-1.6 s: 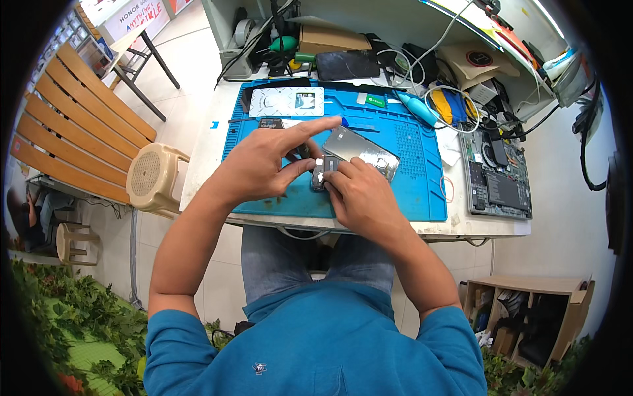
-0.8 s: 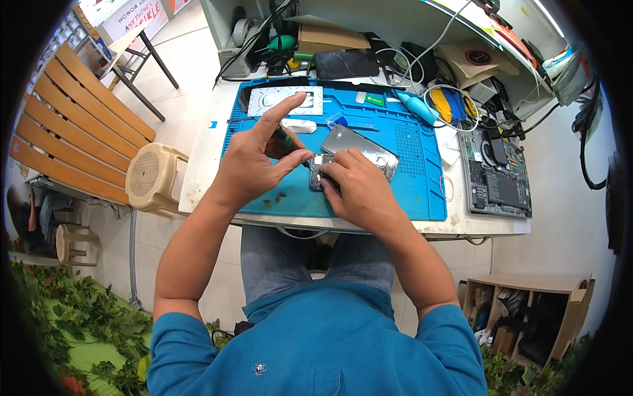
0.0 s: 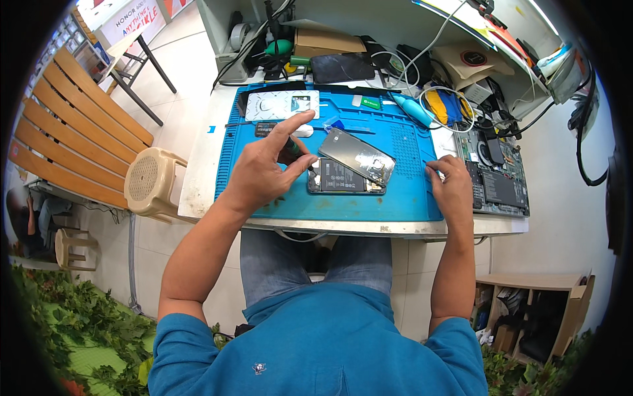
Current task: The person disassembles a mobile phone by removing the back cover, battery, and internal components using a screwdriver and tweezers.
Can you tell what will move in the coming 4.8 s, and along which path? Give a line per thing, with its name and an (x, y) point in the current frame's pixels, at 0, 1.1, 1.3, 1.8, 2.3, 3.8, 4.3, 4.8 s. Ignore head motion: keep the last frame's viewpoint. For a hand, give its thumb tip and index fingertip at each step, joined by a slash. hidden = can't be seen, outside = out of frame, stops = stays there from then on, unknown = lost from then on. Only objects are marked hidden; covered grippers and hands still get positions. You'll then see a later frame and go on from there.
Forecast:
black and green screwdriver: (293, 147) (313, 152) (307, 144) (309, 151) (300, 146) (285, 136) (294, 134) (314, 134)
left hand: (312, 163)/(312, 112) (315, 167)/(351, 130) (314, 161)/(339, 124) (317, 163)/(342, 121) (306, 161)/(328, 123) (310, 147)/(297, 98) (311, 145)/(305, 101) (314, 148)/(347, 110)
right hand: (431, 168)/(431, 164) (439, 169)/(435, 159) (417, 169)/(411, 156) (337, 211)/(327, 192) (336, 208)/(328, 192) (332, 172)/(337, 167) (435, 165)/(438, 164) (431, 174)/(428, 170)

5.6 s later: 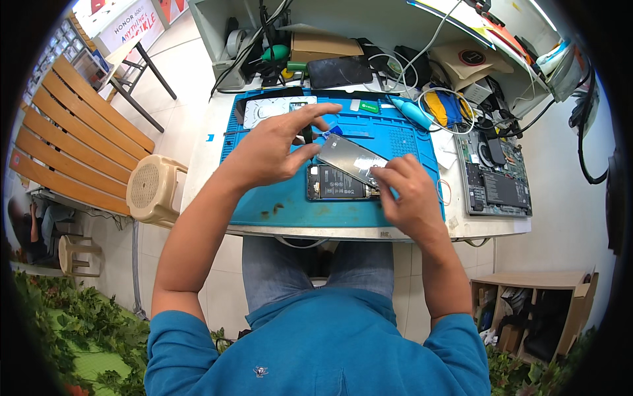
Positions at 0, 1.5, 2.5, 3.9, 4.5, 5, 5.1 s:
left hand: (316, 147)/(334, 112) (309, 155)/(328, 111) (313, 152)/(313, 104) (323, 147)/(341, 116) (322, 152)/(338, 117) (318, 156)/(332, 105) (317, 151)/(320, 98)
right hand: (382, 184)/(377, 172) (340, 174)/(335, 165) (430, 171)/(431, 171) (346, 204)/(331, 190) (346, 201)/(332, 186) (344, 180)/(339, 170) (339, 178)/(337, 169)

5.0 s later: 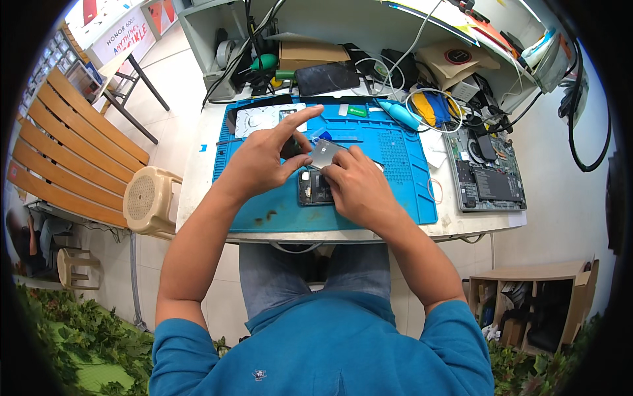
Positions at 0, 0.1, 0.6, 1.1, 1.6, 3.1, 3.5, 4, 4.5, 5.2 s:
black and green screwdriver: (294, 145) (286, 140) (270, 140) (257, 163) (252, 164) (267, 181) stops
left hand: (307, 162)/(318, 111) (305, 157)/(305, 105) (296, 148)/(279, 98) (283, 172)/(263, 120) (281, 173)/(253, 119) (291, 202)/(296, 193) (295, 215)/(299, 196) (302, 226)/(300, 198) stops
right hand: (333, 184)/(328, 175) (329, 183)/(326, 174) (319, 176)/(314, 167) (315, 170)/(314, 166) (357, 157)/(360, 152) (316, 210)/(314, 199) (317, 228)/(310, 197) (314, 230)/(310, 198) (322, 226)/(310, 195) (333, 220)/(312, 194)

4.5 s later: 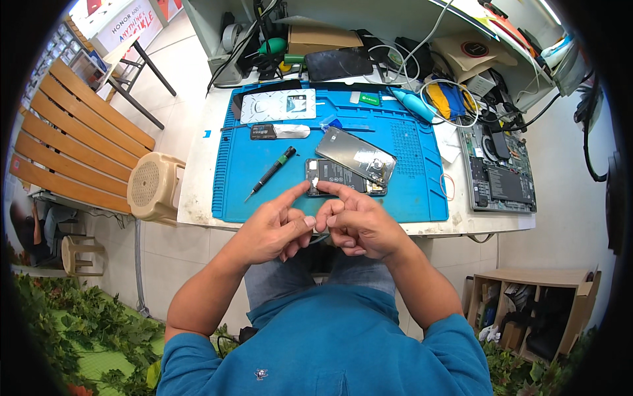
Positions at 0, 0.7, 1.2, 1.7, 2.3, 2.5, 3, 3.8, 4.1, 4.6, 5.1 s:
left hand: (310, 219)/(308, 188) (308, 218)/(307, 188) (310, 221)/(313, 191) (306, 199)/(307, 159) (307, 200)/(310, 159) (309, 201)/(316, 159) (317, 173)/(308, 158) (321, 173)/(310, 154) (323, 176)/(310, 158) (325, 177)/(313, 156) (318, 166)/(308, 158)
right hand: (330, 219)/(318, 185) (342, 213)/(321, 184) stops

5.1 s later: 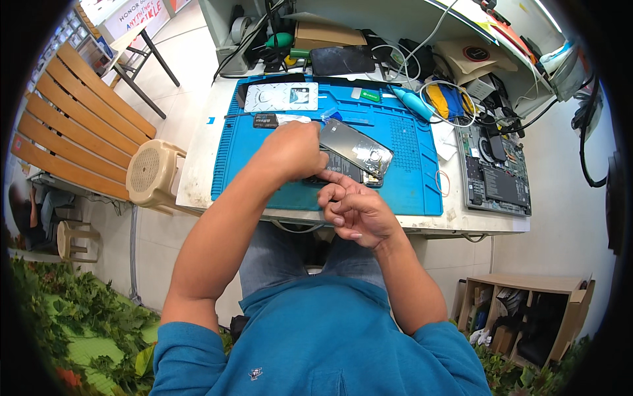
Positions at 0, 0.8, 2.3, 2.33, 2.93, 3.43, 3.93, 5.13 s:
small black phone speaker cover: hidden (298, 167) (432, 152) stops
left hand: (317, 156)/(308, 148) (299, 156)/(299, 149) (282, 147)/(282, 138) (282, 146)/(283, 138) (292, 125)/(302, 120) (301, 122)/(309, 120) (291, 115)/(303, 117) (271, 132)/(285, 124)
right hand: (338, 206)/(317, 174) (334, 213)/(327, 193) (437, 153)/(439, 153) (438, 153)/(441, 153) (332, 202)/(333, 194) (330, 200)/(332, 192) (329, 200)/(333, 191) (333, 181)/(317, 172)

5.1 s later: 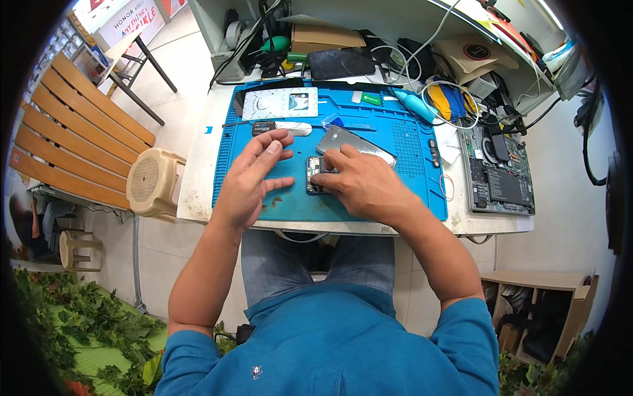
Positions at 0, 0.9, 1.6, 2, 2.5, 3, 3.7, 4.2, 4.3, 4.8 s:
white phone panel: (280, 103) (280, 103) (280, 103) (280, 103) (280, 103) (280, 103) (247, 76) (267, 110) (271, 112) (277, 112)
left hand: (270, 142)/(285, 133) (219, 110)/(224, 104) (250, 92)/(248, 87) (309, 105)/(305, 96) (417, 367)/(479, 376) (287, 111)/(298, 83) (220, 112)/(225, 74) (245, 132)/(254, 90) (251, 132)/(257, 87) (263, 132)/(265, 92)
right hand: (336, 189)/(319, 181) (332, 194)/(329, 183) (334, 205)/(335, 193) (331, 207)/(330, 193) (332, 206)/(335, 191) stops

